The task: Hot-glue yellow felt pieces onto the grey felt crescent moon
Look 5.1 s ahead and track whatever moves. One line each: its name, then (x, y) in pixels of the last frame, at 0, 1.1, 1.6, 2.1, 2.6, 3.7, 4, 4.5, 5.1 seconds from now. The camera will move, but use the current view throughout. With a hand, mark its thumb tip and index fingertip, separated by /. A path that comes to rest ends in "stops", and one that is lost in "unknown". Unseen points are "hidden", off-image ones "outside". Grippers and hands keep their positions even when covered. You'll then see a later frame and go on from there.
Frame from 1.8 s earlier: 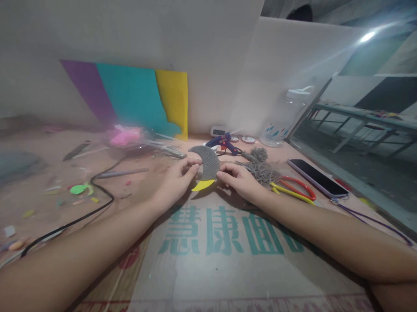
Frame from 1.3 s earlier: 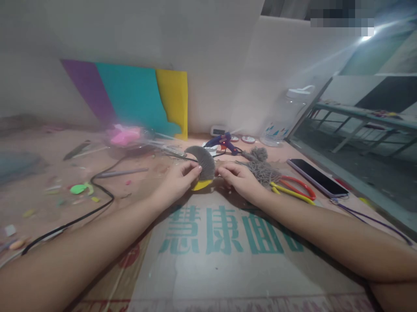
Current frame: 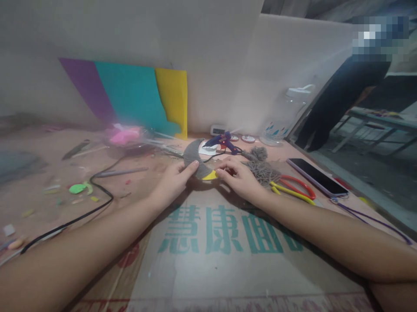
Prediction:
blue hot glue gun: (222, 140) (222, 140) (222, 140) (222, 140) (224, 138) (244, 169) (242, 178) (236, 178) (236, 179)
right hand: (216, 171)/(216, 174) (209, 186)/(208, 186) (243, 157)/(243, 163) (238, 148)/(239, 140) (224, 148)/(226, 149) (238, 180)/(238, 179) (234, 186)/(241, 185) stops

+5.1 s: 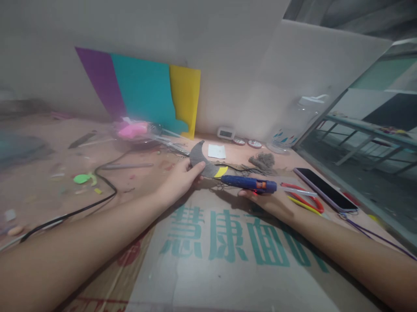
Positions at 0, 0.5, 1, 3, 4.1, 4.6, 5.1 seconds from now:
blue hot glue gun: (251, 185) (251, 184) (253, 183) hidden hidden (235, 142) (235, 142)

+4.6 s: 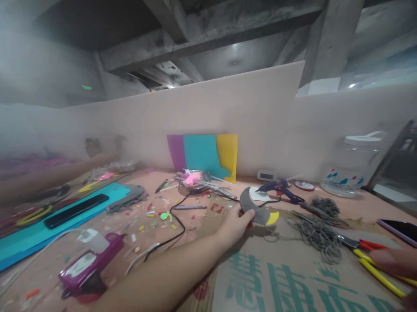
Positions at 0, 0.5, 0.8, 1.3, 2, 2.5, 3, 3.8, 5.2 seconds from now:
grey and yellow crescent moon: (256, 212) (249, 204) (250, 204) (249, 206) (250, 205) (252, 207) (253, 206) (259, 213) (260, 207)
left hand: (255, 210)/(253, 215) (251, 205)/(248, 210) (252, 206)/(248, 210) (252, 204)/(248, 210) (256, 209)/(255, 219) (260, 212)/(258, 221) (260, 212)/(258, 218) (263, 220)/(258, 224) (263, 212)/(258, 216)

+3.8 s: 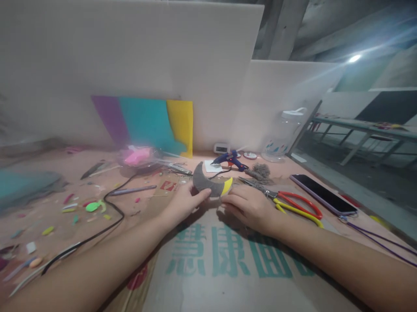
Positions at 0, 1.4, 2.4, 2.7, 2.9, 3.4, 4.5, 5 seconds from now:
grey and yellow crescent moon: (208, 184) (209, 178) (229, 181) (230, 181) (233, 177) (232, 180) (237, 176) (217, 186)
left hand: (211, 190)/(207, 194) (211, 183)/(207, 186) (224, 209)/(220, 206) (220, 208)/(217, 213) (215, 197)/(213, 199) (227, 210)/(227, 204) (225, 209)/(216, 219) (216, 194)/(212, 195)
right hand: (227, 205)/(222, 202) (224, 194)/(228, 198) (228, 189)/(237, 197) (228, 189)/(239, 197) (230, 186)/(238, 195) (229, 188)/(237, 196) (233, 181)/(242, 192) (232, 181)/(227, 188)

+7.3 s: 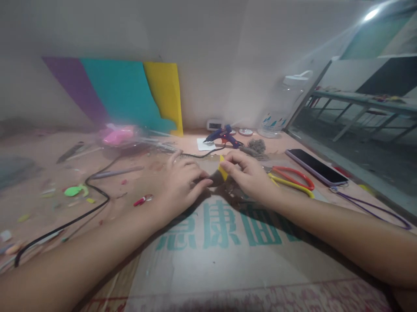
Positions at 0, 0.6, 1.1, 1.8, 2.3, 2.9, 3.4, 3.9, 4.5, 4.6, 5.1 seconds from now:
grey and yellow crescent moon: (216, 175) (204, 165) (212, 179) (209, 167) (192, 161) (203, 163) (206, 164) (223, 196) (212, 170) (210, 169) (216, 174)
loose tangle of grey yarn: hidden hidden hidden (243, 196) (244, 196) (246, 197) (248, 199) (251, 203) (240, 200) (236, 200) (236, 200)
left hand: (211, 181)/(208, 181) (200, 167)/(195, 176) (208, 175)/(207, 183) (203, 169)/(203, 172) (194, 159)/(189, 167) (202, 170)/(196, 173) (202, 169)/(201, 171) (214, 190)/(216, 194) (206, 169)/(207, 177) (206, 169)/(207, 177) (202, 167)/(195, 157)
right hand: (222, 160)/(225, 170) (220, 176)/(215, 177) (226, 187)/(227, 190) (219, 176)/(219, 174) (217, 192)/(220, 196) (223, 166)/(217, 155) (221, 184)/(221, 188) (232, 183)/(236, 183) (226, 160)/(224, 164) (218, 173)/(220, 178) (222, 174)/(231, 182)

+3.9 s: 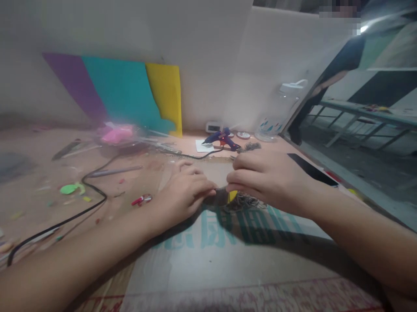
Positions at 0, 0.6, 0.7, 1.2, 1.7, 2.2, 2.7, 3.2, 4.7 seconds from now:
grey and yellow crescent moon: (221, 197) (211, 171) (209, 170) (214, 175) (214, 175) (213, 176) (217, 171) (218, 173) (214, 175)
loose tangle of grey yarn: (248, 203) (238, 200) (233, 200) (233, 200) hidden hidden hidden hidden hidden
left hand: (212, 190)/(214, 195) (205, 170)/(206, 177) (205, 170)/(205, 178) (201, 167)/(194, 157) (208, 171)/(203, 173) (208, 168)/(203, 174) (210, 175)/(210, 174) (215, 178)/(215, 188) (201, 163)/(200, 173)
right hand: (230, 184)/(234, 184) (225, 162)/(222, 166) (217, 174)/(219, 179) (220, 175)/(229, 183) (221, 173)/(228, 181) (221, 173)/(229, 181) (221, 173)/(224, 175) (223, 177)/(226, 185) (223, 173)/(227, 180)

